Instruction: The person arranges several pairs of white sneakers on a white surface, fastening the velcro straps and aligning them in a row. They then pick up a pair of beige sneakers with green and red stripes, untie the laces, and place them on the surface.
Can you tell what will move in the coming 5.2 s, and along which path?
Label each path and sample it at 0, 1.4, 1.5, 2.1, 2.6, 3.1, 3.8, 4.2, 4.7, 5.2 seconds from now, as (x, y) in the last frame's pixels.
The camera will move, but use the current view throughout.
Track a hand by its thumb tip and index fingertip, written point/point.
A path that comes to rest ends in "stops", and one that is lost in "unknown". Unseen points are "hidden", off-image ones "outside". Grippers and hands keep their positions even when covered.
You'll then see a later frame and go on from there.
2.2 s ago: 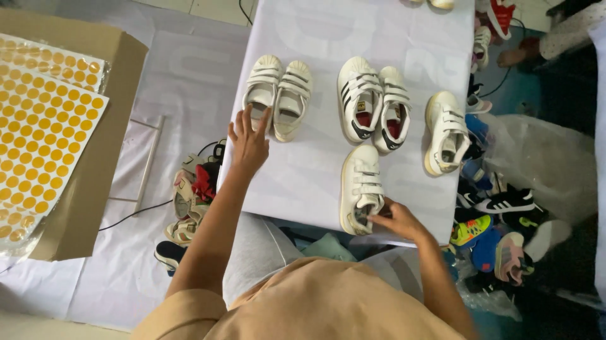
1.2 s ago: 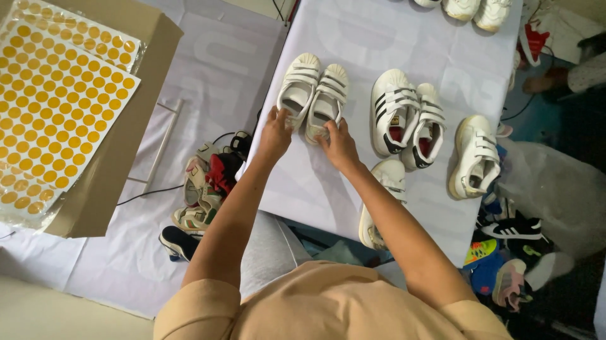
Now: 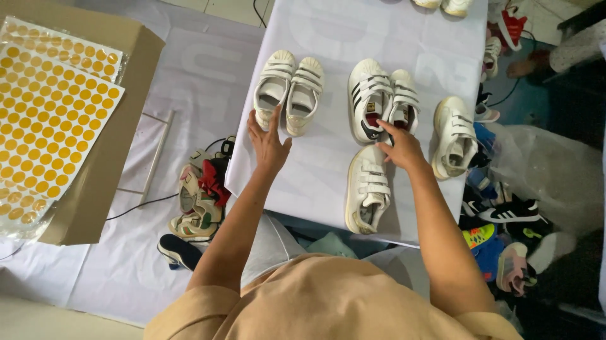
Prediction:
white velcro sneaker with black stripes: (368, 100) (341, 96) (342, 95) (347, 103) stops
white velcro sneaker with black stripes: (401, 106) (372, 104) (372, 104) (376, 114) stops
plain white velcro sneaker with cream sole: (366, 189) (366, 189) (366, 189) (359, 197) (381, 209) (391, 168) (403, 133) (406, 130) (408, 127) (410, 125)
plain white velcro sneaker with cream sole: (454, 137) (454, 137) (454, 137) (454, 137) (454, 137) (454, 137) (438, 139) (437, 137) (437, 135) (436, 132)
left hand: (289, 139)/(279, 107) (293, 130)/(273, 98) (292, 131)/(275, 100) (343, 148)/(347, 131) (368, 166)/(376, 159) (372, 211)/(385, 189) (386, 173)/(391, 159) (390, 170)/(395, 156) (398, 169)/(396, 153) (379, 159)/(386, 138)
right hand: (380, 147)/(377, 123) (352, 141)/(349, 114) (351, 141)/(351, 114) (369, 221)/(378, 190) (402, 224)/(398, 214) (389, 196)/(392, 188) (415, 172)/(422, 165) (412, 172)/(420, 165) (417, 173)/(425, 165) (416, 170)/(424, 162)

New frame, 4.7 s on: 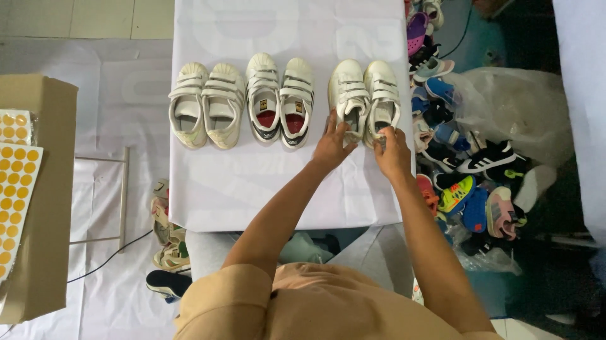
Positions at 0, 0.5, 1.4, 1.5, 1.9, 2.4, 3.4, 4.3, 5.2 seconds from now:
white velcro sneaker with grey stripes: (188, 104) (188, 104) (188, 104) (188, 104) (188, 104) (188, 104) (191, 102) (208, 107) (208, 107)
white velcro sneaker with grey stripes: (223, 105) (223, 105) (223, 105) (223, 105) (223, 105) (223, 105) (226, 101) (242, 107) (242, 107)
white velcro sneaker with black stripes: (263, 98) (263, 98) (263, 98) (263, 98) (263, 98) (275, 96) stops
white velcro sneaker with black stripes: (296, 102) (296, 102) (308, 96) (310, 95) (311, 98) (311, 98) (311, 98) (311, 98) (313, 92)
left hand: (354, 146)/(348, 131) (331, 141)/(330, 118) (313, 137)/(320, 130) (313, 137)/(322, 131) (308, 132)/(304, 115) (288, 134)/(280, 130) (217, 124)/(210, 110) (303, 144)/(296, 124) (312, 136)/(322, 123)

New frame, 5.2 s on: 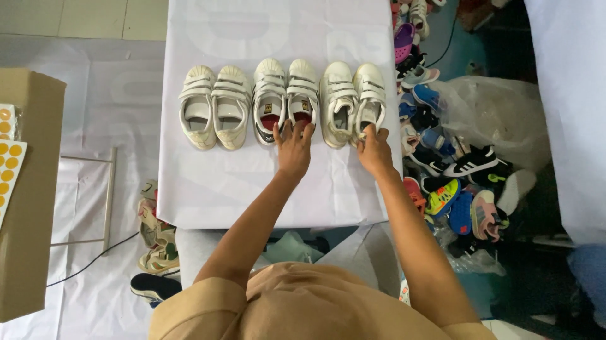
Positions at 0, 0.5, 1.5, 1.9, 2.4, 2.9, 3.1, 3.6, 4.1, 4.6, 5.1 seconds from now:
left hand: (302, 142)/(311, 128) (325, 141)/(333, 125) (337, 144)/(339, 131) (338, 148)/(339, 127) (287, 155)/(288, 135) (281, 143)/(290, 135) (282, 144)/(288, 131) (287, 144)/(293, 134) (334, 156)/(339, 137) (331, 148)/(336, 133) (325, 152)/(327, 135)
right hand: (360, 142)/(367, 132) (360, 143)/(367, 133) (359, 144)/(368, 134) (357, 147)/(368, 127) (308, 163)/(307, 138) (307, 154)/(304, 127) (306, 156)/(304, 126) (308, 150)/(302, 124) (365, 156)/(375, 139) (363, 145)/(366, 131) (360, 148)/(367, 130)

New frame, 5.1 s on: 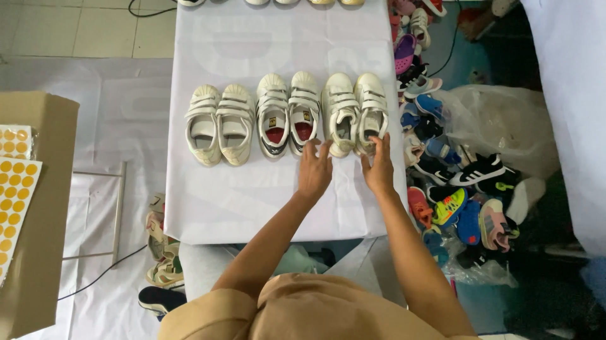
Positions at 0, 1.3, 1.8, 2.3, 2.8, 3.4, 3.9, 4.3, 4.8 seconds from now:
white velcro sneaker with grey stripes: (235, 124) (245, 116) (243, 114) (241, 125) stops
left hand: (329, 159)/(331, 142) (259, 148)/(252, 137) (259, 144)/(252, 134) (302, 178)/(294, 153) (275, 207)/(271, 209) (284, 179)/(274, 164) (296, 156)/(285, 132) (297, 155)/(292, 145) (293, 155)/(287, 144)
right hand: (364, 153)/(371, 136) (303, 174)/(301, 147) (303, 175)/(300, 147) (309, 181)/(313, 152) (321, 205)/(320, 188) (323, 196)/(322, 179) (311, 162)/(322, 132) (313, 153)/(314, 136) (313, 156)/(314, 140)

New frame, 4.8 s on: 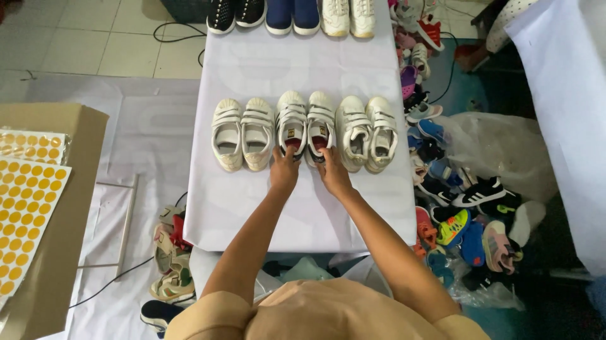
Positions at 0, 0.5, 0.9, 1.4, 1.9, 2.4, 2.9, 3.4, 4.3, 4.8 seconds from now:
white velcro sneaker with grey stripes: (227, 134) (227, 134) (227, 134) (227, 134) (227, 134) (227, 134) (227, 134) (227, 134) (234, 127) (242, 126)
white velcro sneaker with grey stripes: (258, 133) (258, 133) (258, 133) (258, 133) (258, 133) (258, 133) (258, 133) (258, 133) (264, 127) (270, 127)
left hand: (299, 163)/(294, 152) (345, 173)/(350, 153) (346, 170)/(350, 158) (341, 173)/(345, 153) (302, 166)/(294, 149) (304, 160)/(299, 151) (303, 160)/(299, 149) (240, 161)/(225, 146) (243, 156)/(238, 149) (248, 186)/(222, 166)
right hand: (317, 163)/(320, 149) (373, 173)/(382, 153) (368, 170)/(373, 154) (367, 172)/(385, 151) (325, 174)/(329, 150) (319, 165)/(321, 149) (322, 166)/(326, 145) (297, 182)/(301, 164) (265, 161)/(268, 148) (283, 205)/(288, 180)

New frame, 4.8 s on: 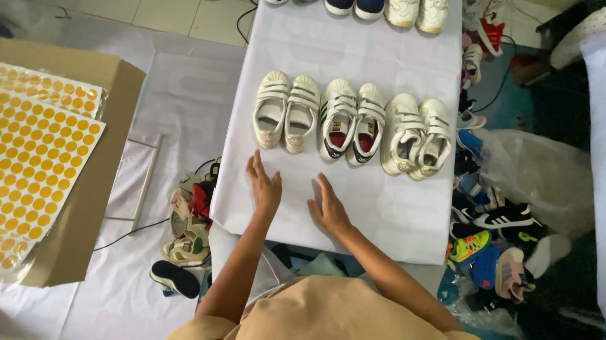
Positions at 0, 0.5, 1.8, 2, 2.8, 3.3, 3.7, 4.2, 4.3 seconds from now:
beige sneaker with green and red stripes: (189, 229) (189, 229) (186, 249) (190, 246) (186, 260) (185, 227) (237, 220) (254, 248) (260, 259)
beige sneaker with green and red stripes: (185, 251) (185, 251) (185, 251) (185, 251) (185, 251) (214, 261) (255, 248) (226, 247) (228, 254)
left hand: (277, 174)/(255, 149) (209, 221)/(218, 232) (213, 257)/(211, 250) (220, 252)/(217, 249) (201, 259)/(203, 251) (241, 244)/(237, 244) (268, 247)/(266, 244) (248, 250)/(245, 240) (248, 258)/(249, 245)
right hand: (310, 200)/(319, 175) (333, 188)/(328, 182) (183, 246)/(189, 241) (185, 245)/(188, 240) (203, 273)/(203, 265) (216, 251)/(223, 250) (261, 231)/(263, 235) (290, 278)/(292, 267) (299, 287)/(302, 275)

